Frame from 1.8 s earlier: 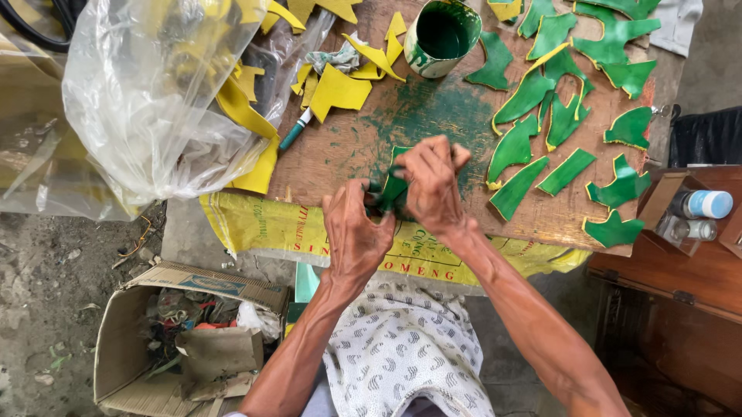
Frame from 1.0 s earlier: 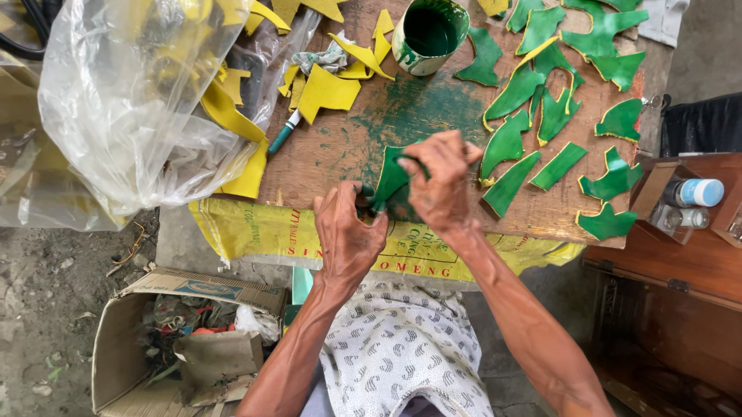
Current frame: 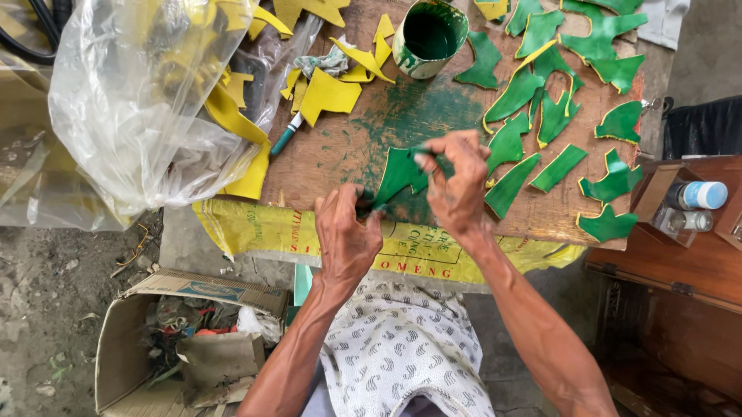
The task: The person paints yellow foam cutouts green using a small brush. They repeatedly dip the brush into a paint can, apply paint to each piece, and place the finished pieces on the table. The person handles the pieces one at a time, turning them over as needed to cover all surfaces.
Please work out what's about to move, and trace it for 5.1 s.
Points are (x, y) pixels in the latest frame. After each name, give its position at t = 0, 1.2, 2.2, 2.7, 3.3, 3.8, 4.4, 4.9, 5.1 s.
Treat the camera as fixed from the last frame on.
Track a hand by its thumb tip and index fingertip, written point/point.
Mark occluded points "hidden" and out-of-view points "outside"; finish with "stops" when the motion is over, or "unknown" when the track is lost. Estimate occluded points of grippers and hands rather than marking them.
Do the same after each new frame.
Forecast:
green pointed foam cutout with notch: (401, 171) (397, 174) (415, 171) (417, 171) (418, 171) (411, 168) (418, 170) (425, 174) (424, 172)
small green paint-soaked dauber: (422, 153) hidden (447, 156) (450, 165) (457, 168) (422, 179) (455, 161) (529, 181) (522, 228)
left hand: (377, 212)/(366, 195) (372, 216)/(357, 172) (398, 205)/(383, 180) (398, 208)/(383, 184) (399, 208)/(384, 184) (396, 205)/(382, 182) (397, 207)/(382, 183) (398, 207)/(383, 177) (391, 202)/(375, 170)
right hand: (415, 157)/(424, 151) (415, 165)/(406, 166) (443, 149)/(445, 151) (446, 155)/(447, 158) (454, 170)/(458, 166) (424, 178)/(419, 176) (453, 154)/(452, 158) (524, 183)/(536, 184) (516, 226)/(529, 224)

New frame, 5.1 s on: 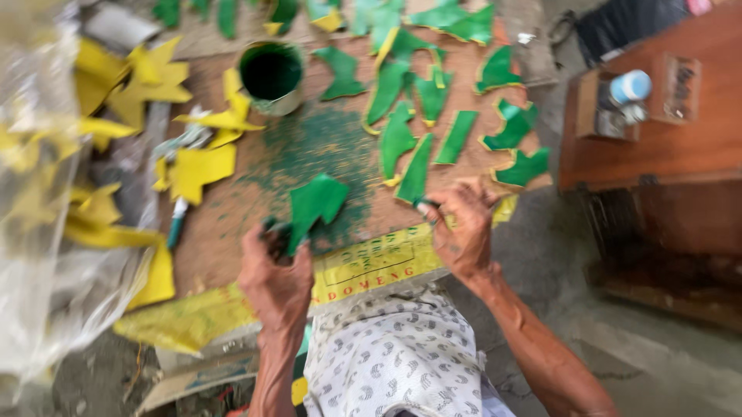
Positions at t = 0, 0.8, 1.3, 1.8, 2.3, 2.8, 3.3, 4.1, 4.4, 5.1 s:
green pointed foam cutout with notch: (315, 202) (452, 186) (452, 180) stops
green rectangular foam strip: (456, 137) (456, 137) (456, 137) (456, 137) (457, 138) (370, 178) (260, 227) (249, 226) (244, 227) (239, 219)
green long tapered foam cutout: (414, 171) (414, 171) (414, 171) (386, 153) (381, 146) stops
small green paint-soaked dauber: (427, 206) (496, 208) (495, 205) (490, 154) (537, 174) (477, 172) (351, 176) (315, 161) (271, 95) (259, 79)
left hand: (302, 242)/(269, 223) (443, 220)/(434, 191) (433, 217)/(419, 186) (391, 193)/(378, 158) (425, 179)/(434, 155) (337, 221)/(334, 210) (255, 272)/(236, 260) (248, 275)/(228, 263) (246, 276)/(225, 262) (243, 270)/(224, 257)
right hand: (422, 207)/(431, 199) (496, 208)/(501, 203) (493, 203)/(498, 199) (486, 153)/(491, 149) (533, 177)/(540, 170) (488, 166)/(477, 150) (354, 179)/(350, 166) (332, 165)/(320, 152) (277, 94)/(271, 87) (271, 83)/(257, 80)

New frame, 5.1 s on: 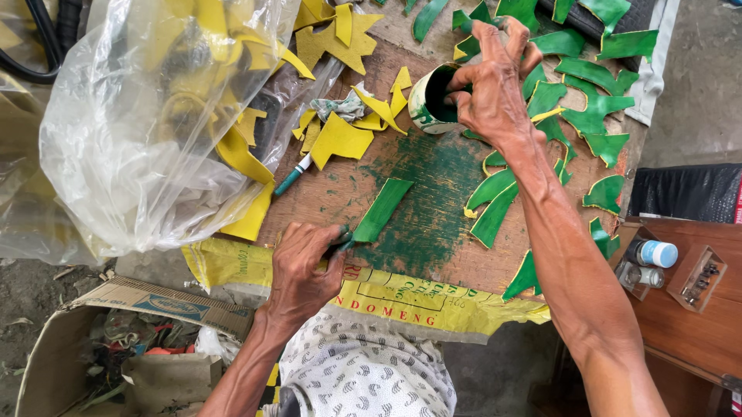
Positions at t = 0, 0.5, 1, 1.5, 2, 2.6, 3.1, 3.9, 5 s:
green rectangular foam strip: (381, 210) (382, 213) (383, 245) (382, 254) stops
small green paint-soaked dauber: (453, 95) (456, 94) (460, 179) (401, 277) (401, 266) (381, 271) (381, 268) (398, 265) (408, 233)
left hand: (340, 250)/(340, 231) (340, 251)/(339, 232) (333, 267)/(334, 245) (338, 271)/(341, 246) (338, 272)/(337, 246) (336, 275)/(333, 251) stops
right hand: (459, 105)/(452, 95) (454, 107)/(457, 94) (455, 190)/(463, 184) (382, 273)/(389, 267) (380, 257)/(388, 253) (359, 267)/(367, 263) (360, 265)/(370, 261) (378, 260)/(390, 258) (385, 226)/(399, 229)

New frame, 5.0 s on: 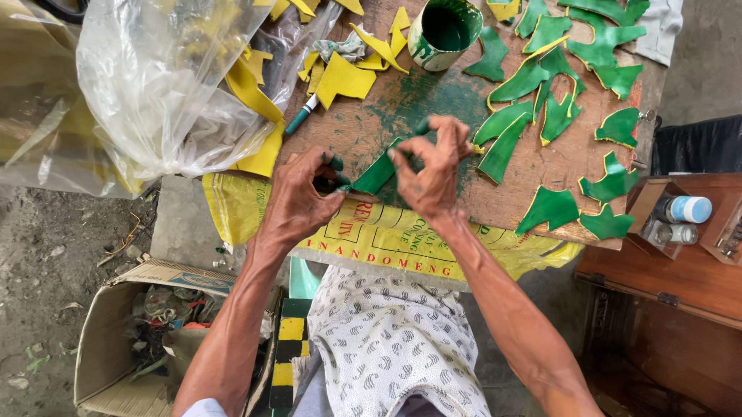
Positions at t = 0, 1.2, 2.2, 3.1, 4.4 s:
green rectangular foam strip: (379, 169) (380, 169) (388, 169) (395, 165) (569, 199)
small green paint-soaked dauber: (409, 160) (425, 154) (421, 146) (397, 187) (570, 244)
left hand: (342, 190)/(332, 164) (340, 191)/(330, 165) (343, 192)/(337, 166) (342, 191)/(344, 158) (483, 226)/(489, 212)
right hand: (387, 155)/(400, 156) (404, 146)/(418, 147) (399, 131)/(417, 137) (376, 179)/(388, 181) (564, 239)/(576, 241)

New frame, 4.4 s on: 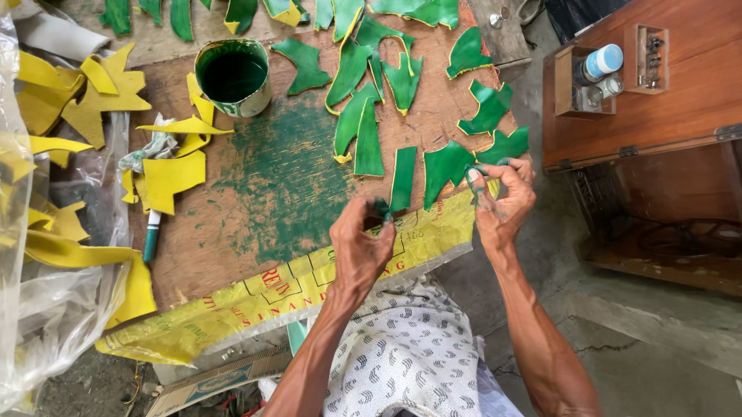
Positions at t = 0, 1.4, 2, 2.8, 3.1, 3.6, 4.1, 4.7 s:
green long tapered foam cutout: (368, 141) (372, 144) (367, 140) (313, 178) stops
small green paint-soaked dauber: (477, 176) (489, 106) (432, 97) (497, 128) (488, 141) (485, 144) (481, 144) (493, 136)
left hand: (388, 217)/(382, 203) (376, 191)/(356, 148) (376, 182)/(350, 138) (410, 155)/(410, 120) (445, 119)/(446, 91) stops
right hand: (469, 176)/(480, 169) (490, 97)/(493, 96) (430, 94)/(434, 89) (479, 128)/(489, 120) (468, 142)/(479, 138) (468, 140)/(478, 139) (463, 139)/(473, 137) (474, 133)/(485, 131)

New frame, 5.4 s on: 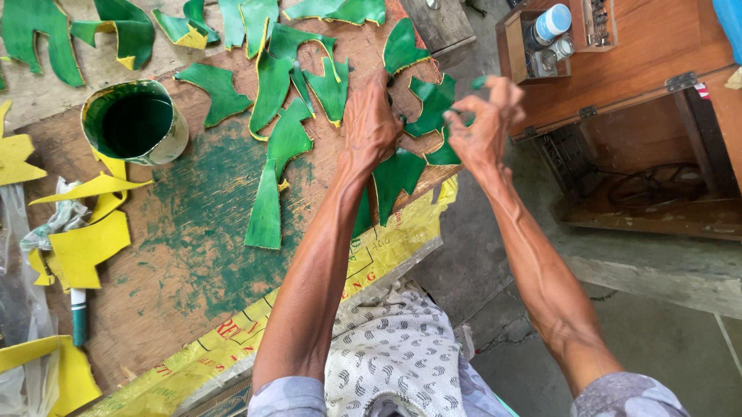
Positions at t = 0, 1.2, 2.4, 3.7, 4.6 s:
green long tapered foam cutout: (264, 208) (264, 208) (257, 251) (244, 248) (242, 254)
small green paint-soaked dauber: (463, 118) (475, 100) (354, 163) (273, 291) (274, 278)
left hand: (393, 114)/(389, 82) (368, 114)/(377, 82) (304, 279)/(243, 259) (231, 330)/(183, 322) (267, 316)/(203, 319)
right hand: (443, 122)/(451, 118) (459, 98)/(470, 93) (352, 166)/(351, 156) (261, 300)/(256, 289) (254, 285)/(252, 277)

